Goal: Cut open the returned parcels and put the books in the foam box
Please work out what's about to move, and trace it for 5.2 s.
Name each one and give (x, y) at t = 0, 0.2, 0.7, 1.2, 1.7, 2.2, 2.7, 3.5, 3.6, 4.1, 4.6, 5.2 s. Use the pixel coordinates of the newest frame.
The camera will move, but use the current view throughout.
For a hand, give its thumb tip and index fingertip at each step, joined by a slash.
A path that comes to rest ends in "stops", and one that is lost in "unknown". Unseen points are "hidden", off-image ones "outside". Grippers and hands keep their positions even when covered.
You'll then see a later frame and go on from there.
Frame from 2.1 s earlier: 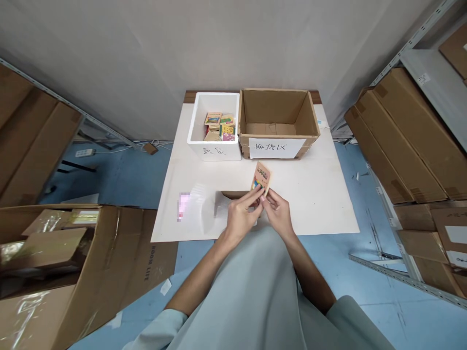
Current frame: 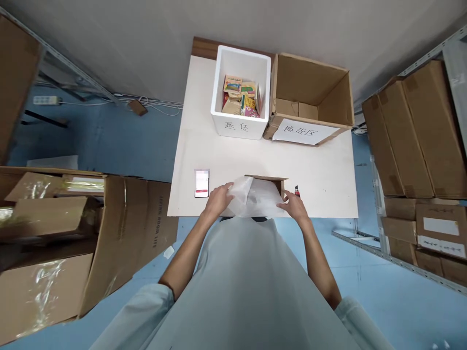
white wrapping sheet: (254, 197) (260, 197) (272, 190) (264, 187) (262, 187) (262, 188) (306, 224) hidden hidden hidden hidden hidden
small open cardboard box: (269, 185) (269, 185) (269, 185) (269, 185) (269, 185) (266, 192) (310, 227) (361, 349) (358, 345) (358, 345) hidden hidden
left hand: (233, 196)/(235, 186) (244, 195)/(250, 183) (272, 183)/(273, 185) (261, 187)/(264, 185) (253, 188)/(256, 181) (244, 182)/(246, 188) (291, 209)/(287, 207) (369, 336)/(355, 324) (360, 329)/(346, 316) (305, 249)/(297, 242) (158, 260)/(170, 247) outside
right hand: (278, 204)/(280, 193) (279, 197)/(280, 200) (271, 194)/(273, 179) (270, 186)/(266, 183) (261, 191)/(259, 194) (290, 191)/(281, 194) (325, 261)/(313, 249) outside outside (315, 260)/(306, 252) (198, 241)/(205, 231) (23, 277)/(61, 259)

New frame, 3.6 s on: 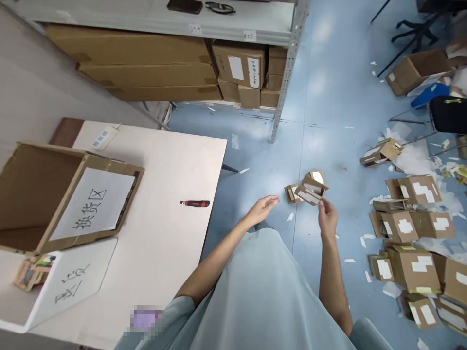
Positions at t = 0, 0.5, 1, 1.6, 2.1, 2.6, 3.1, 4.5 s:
small taped cardboard parcel: outside outside outside outside outside outside outside (169, 213)
left hand: (281, 201)/(282, 200) (198, 247)/(207, 239) outside outside outside outside outside outside
right hand: (321, 200)/(319, 198) (224, 225)/(228, 222) outside outside outside outside outside outside

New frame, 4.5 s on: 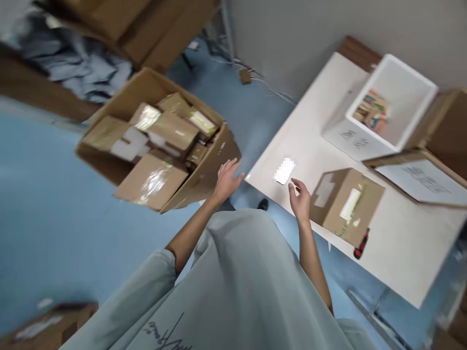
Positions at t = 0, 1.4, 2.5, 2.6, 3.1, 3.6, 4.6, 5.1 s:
large taped cardboard parcel: (152, 182) (124, 170) (350, 185) (348, 189) stops
long taped cardboard parcel: (172, 134) (172, 134) (172, 134) (172, 134) (172, 134) (172, 134) (168, 140) (136, 147)
left hand: (241, 174)/(242, 165) (91, 188)/(68, 182) (316, 207)/(327, 206) (311, 213)/(319, 214) (248, 190)/(257, 185) (139, 181)/(145, 171) (165, 146)/(161, 145) (133, 159)/(132, 161)
right hand: (289, 184)/(288, 180) (105, 142)/(127, 134) (359, 230)/(359, 232) (359, 234)/(359, 233) (290, 189)/(287, 186) (176, 155)/(184, 157) (169, 126)/(179, 126) (138, 138)/(148, 130)

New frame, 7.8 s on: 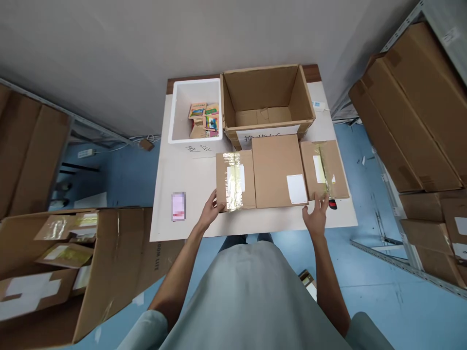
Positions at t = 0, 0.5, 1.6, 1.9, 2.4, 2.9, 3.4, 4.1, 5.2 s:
long taped cardboard parcel: (236, 181) (231, 181) (203, 208) (204, 216) (210, 215) (203, 216) (210, 213) (202, 226) (203, 210)
left hand: (226, 202)/(219, 186) (224, 206)/(220, 198) (181, 247)/(192, 230) (172, 239)/(182, 220) unknown
right hand: (306, 206)/(314, 192) (274, 198)/(273, 189) (224, 189)/(233, 182) (229, 216)/(238, 208) (229, 235)/(236, 220) (226, 214)/(231, 213) (232, 233)/(235, 227) (229, 223)/(236, 220) (224, 213)/(231, 210)

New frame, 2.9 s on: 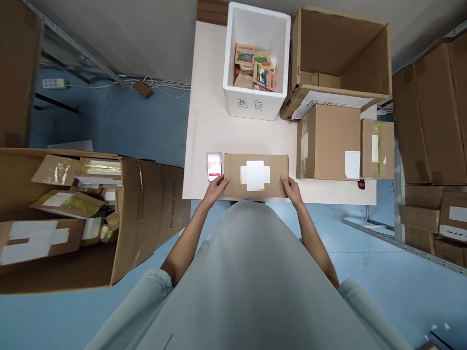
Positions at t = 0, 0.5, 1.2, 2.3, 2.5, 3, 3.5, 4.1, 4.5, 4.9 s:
long taped cardboard parcel: (255, 176) (256, 175) (256, 185) (254, 170) (254, 170) (264, 170) (266, 169) (240, 169) (237, 168) (254, 172)
left hand: (230, 177)/(230, 176) (230, 196)/(229, 188) (223, 186)/(223, 184) (225, 170)/(227, 172) (223, 173)/(224, 172) (233, 187)/(233, 185) (244, 192)/(242, 187) (207, 185)/(204, 185) (202, 185)/(199, 184) (228, 186)/(223, 184)
right hand: (283, 176)/(279, 178) (282, 196)/(279, 192) (287, 186)/(284, 185) (281, 176)/(278, 175) (283, 179)/(282, 176) (294, 188)/(287, 190) (298, 188)/(291, 189) (261, 194)/(259, 190) (242, 201)/(245, 188) (285, 190)/(281, 188)

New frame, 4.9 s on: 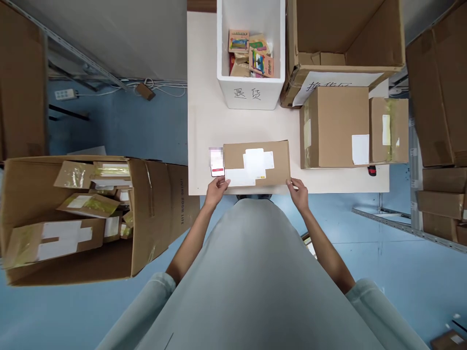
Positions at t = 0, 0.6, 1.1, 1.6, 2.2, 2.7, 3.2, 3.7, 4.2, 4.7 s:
small taped cardboard parcel: (389, 130) (389, 130) (389, 130) (389, 130) (389, 130) (389, 130) (389, 130) (388, 127) (372, 120) (372, 120)
large taped cardboard parcel: (336, 127) (336, 127) (336, 127) (336, 127) (334, 131) (332, 129) (342, 130) (336, 132) (321, 125) (325, 125)
long taped cardboard parcel: (256, 164) (260, 180) (259, 163) (261, 155) (248, 154) stops
red and black utility knife: (372, 170) (372, 170) (372, 170) (372, 170) (372, 170) (372, 170) (372, 170) (372, 163) (371, 154) (339, 155)
left hand: (230, 179)/(226, 178) (233, 202)/(230, 195) (230, 182)/(229, 180) (221, 161)/(222, 152) (285, 171)/(283, 156) (320, 165)/(311, 160) (346, 176)/(348, 166) (337, 158)/(317, 144) (320, 151)/(302, 138) (312, 156)/(302, 142)
right hand: (288, 180)/(284, 179) (287, 201)/(286, 198) (288, 184)/(285, 179) (291, 157)/(287, 155) (338, 166)/(341, 162) (355, 166)/(351, 162) (360, 168)/(345, 172) (389, 150)/(377, 147) (369, 154)/(372, 154) unknown

